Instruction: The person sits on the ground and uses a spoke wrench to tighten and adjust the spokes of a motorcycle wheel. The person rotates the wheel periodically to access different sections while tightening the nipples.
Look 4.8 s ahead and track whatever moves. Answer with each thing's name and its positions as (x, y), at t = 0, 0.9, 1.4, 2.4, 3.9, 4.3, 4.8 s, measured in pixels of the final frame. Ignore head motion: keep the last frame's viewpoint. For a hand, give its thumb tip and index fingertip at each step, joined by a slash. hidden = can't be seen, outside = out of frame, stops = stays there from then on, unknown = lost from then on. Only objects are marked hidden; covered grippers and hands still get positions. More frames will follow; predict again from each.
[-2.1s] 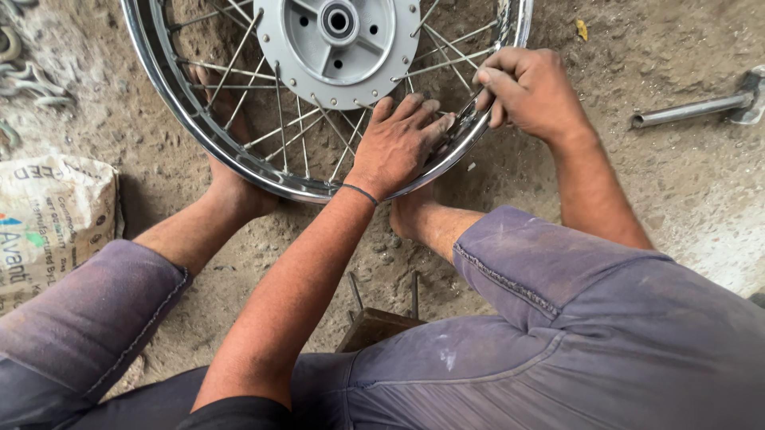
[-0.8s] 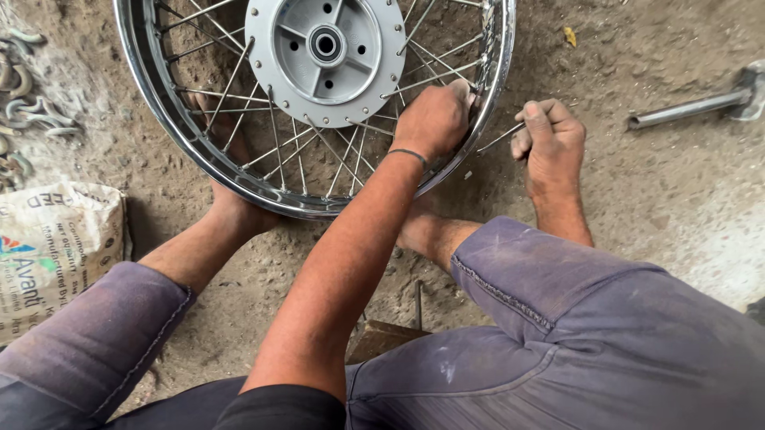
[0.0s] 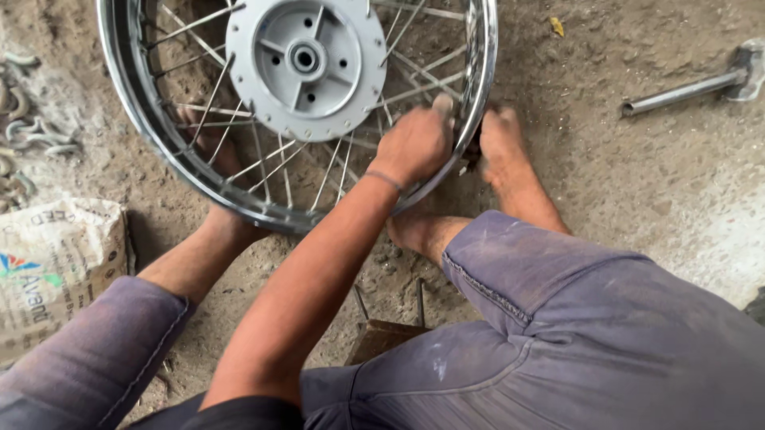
chrome spoked motorcycle wheel: (302, 59) (308, 65) (319, 69) (308, 67) (307, 67) (311, 67) (305, 72)
left hand: (450, 121)/(443, 117) (418, 176)/(427, 154) (425, 175)/(435, 160) (421, 177)/(429, 163) (419, 178)/(426, 164) (471, 111)/(472, 87) (447, 138)/(443, 135)
right hand: (479, 108)/(464, 113) (471, 122)/(462, 127) (474, 123)/(465, 129) (473, 128)/(461, 135) (471, 89)/(473, 105) (483, 76)/(478, 97) (460, 126)/(462, 143)

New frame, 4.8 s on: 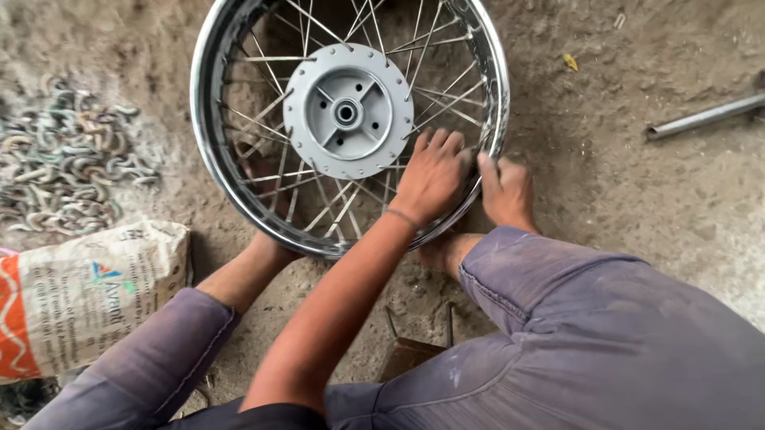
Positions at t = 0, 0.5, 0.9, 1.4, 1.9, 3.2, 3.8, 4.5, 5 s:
left hand: (469, 165)/(466, 162) (461, 170)/(458, 165) (458, 164)/(458, 162) (458, 164)/(457, 162) (458, 163)/(453, 166) (461, 161)/(460, 157) (460, 148)/(459, 140) stops
right hand: (483, 155)/(488, 171) (493, 160)/(481, 186) (495, 168)/(471, 186) (506, 157)/(478, 163) (505, 150)/(481, 157) (487, 146)/(477, 148) (488, 147)/(481, 150) (484, 162)/(475, 165) (491, 151)/(488, 163)

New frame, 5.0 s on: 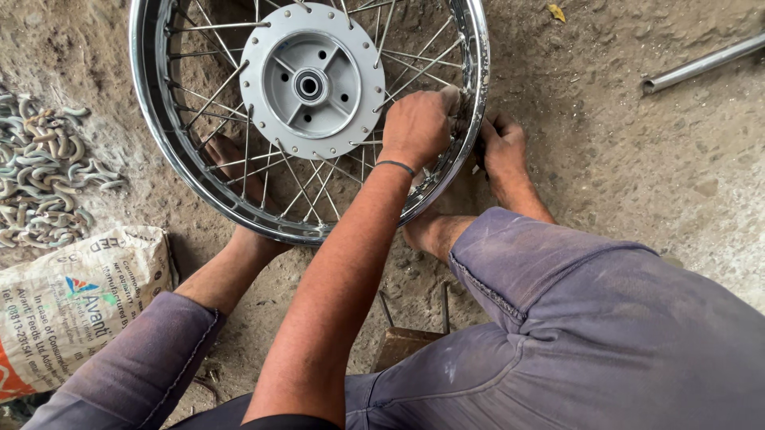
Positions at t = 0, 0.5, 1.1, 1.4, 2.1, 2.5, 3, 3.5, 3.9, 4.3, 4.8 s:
chrome spoked motorcycle wheel: (308, 86) (304, 87) (381, 85) (347, 86) (356, 93) (343, 73) (307, 93) (302, 91) (304, 102) (303, 93) (302, 90)
left hand: (444, 112)/(447, 111) (454, 93)/(450, 82) (506, 114)/(503, 106) (483, 100)/(480, 88) (480, 121)/(484, 100) (458, 150)/(466, 129) (448, 158)/(444, 145) (424, 150)/(421, 137) (408, 151)/(407, 137) (402, 140)/(403, 130) (396, 140)/(396, 131)
right hand: (480, 115)/(477, 129) (469, 91)/(466, 92) (420, 92)/(415, 97) (410, 88)/(409, 96) (486, 87)/(495, 95) (473, 111)/(477, 127) (475, 120)/(473, 127) (479, 129)/(484, 128) (468, 141)/(461, 139) stops

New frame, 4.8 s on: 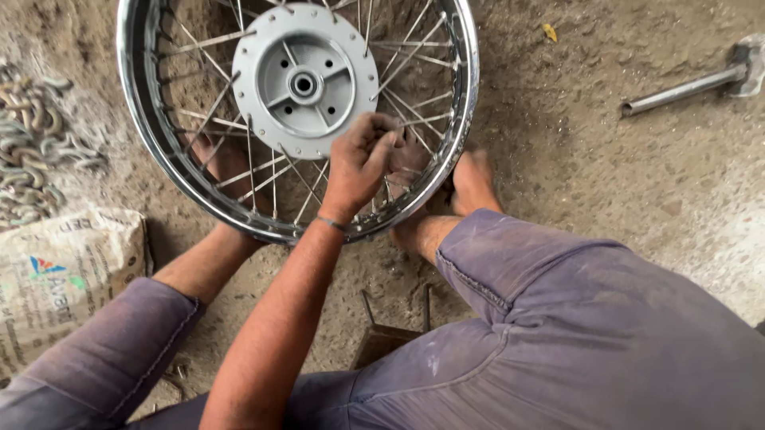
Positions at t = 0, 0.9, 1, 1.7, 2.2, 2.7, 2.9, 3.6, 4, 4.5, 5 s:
chrome spoked motorcycle wheel: (302, 85) (293, 80) (297, 88) (303, 94) (299, 100) (300, 94) (298, 93) (299, 93) (300, 99) (300, 89) (299, 85)
left hand: (392, 135)/(392, 127) (431, 143)/(427, 146) (433, 144)/(428, 144) (436, 124)/(432, 148) (420, 166)/(424, 148) (417, 164)/(422, 149) (419, 166)/(423, 150) (414, 168)/(418, 141) (413, 166)/(417, 140) (416, 162)/(413, 148) (419, 158)/(415, 148)

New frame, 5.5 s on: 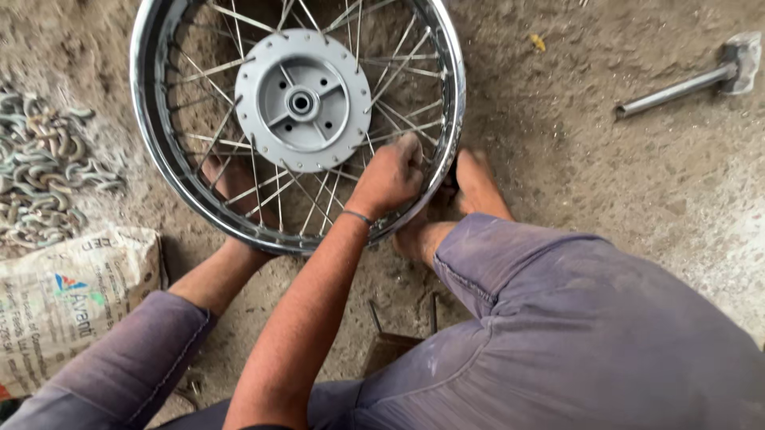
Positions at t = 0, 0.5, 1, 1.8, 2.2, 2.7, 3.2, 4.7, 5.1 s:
chrome spoked motorcycle wheel: (300, 104) (300, 110) (302, 112) (298, 106) (305, 110) (315, 98) (303, 106) (310, 107) (307, 111)
left hand: (412, 167)/(413, 158) (413, 168)/(411, 158) (413, 168)/(411, 160) (425, 160)/(413, 154) (445, 179)/(423, 153) (421, 204)/(419, 189) (429, 162)/(424, 156) (430, 165)/(426, 165) (428, 164)/(423, 164)
right hand: (454, 143)/(441, 148) (450, 147)/(445, 149) (450, 151)/(442, 150) (462, 142)/(461, 139) (455, 107)/(446, 119) (448, 162)/(454, 169) (469, 155)/(455, 160) (472, 152)/(444, 159) (472, 150)/(447, 157)

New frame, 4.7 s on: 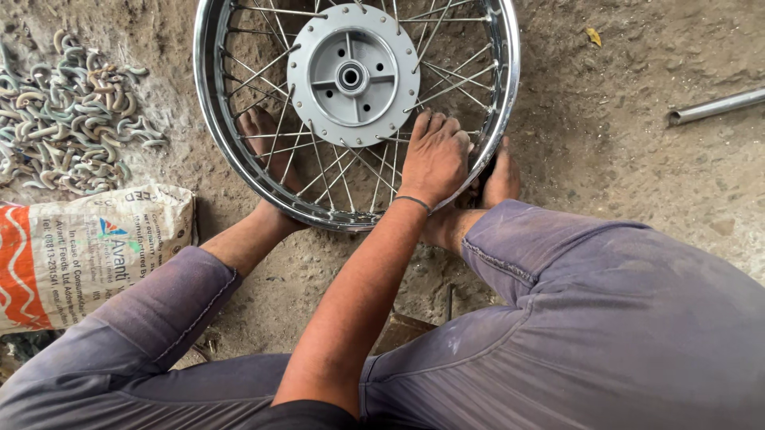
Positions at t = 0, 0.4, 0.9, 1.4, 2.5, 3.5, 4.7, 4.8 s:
small metal spoke wrench: hidden hidden hidden (502, 174) (511, 155) (471, 145) (457, 147) (449, 171)
left hand: (466, 147)/(460, 147) (464, 145)/(458, 145) (463, 150)/(460, 145) (464, 147)/(461, 144) (464, 142)/(458, 143) (442, 145)/(446, 136) (441, 141)/(450, 137) (446, 142)/(452, 137)
right hand: (508, 141)/(477, 146) (508, 140)/(480, 144) (504, 142)/(478, 150) (513, 147)/(508, 141) (532, 129)/(522, 145) (471, 150)/(473, 144) (454, 146)/(464, 142) (450, 190)/(451, 171)

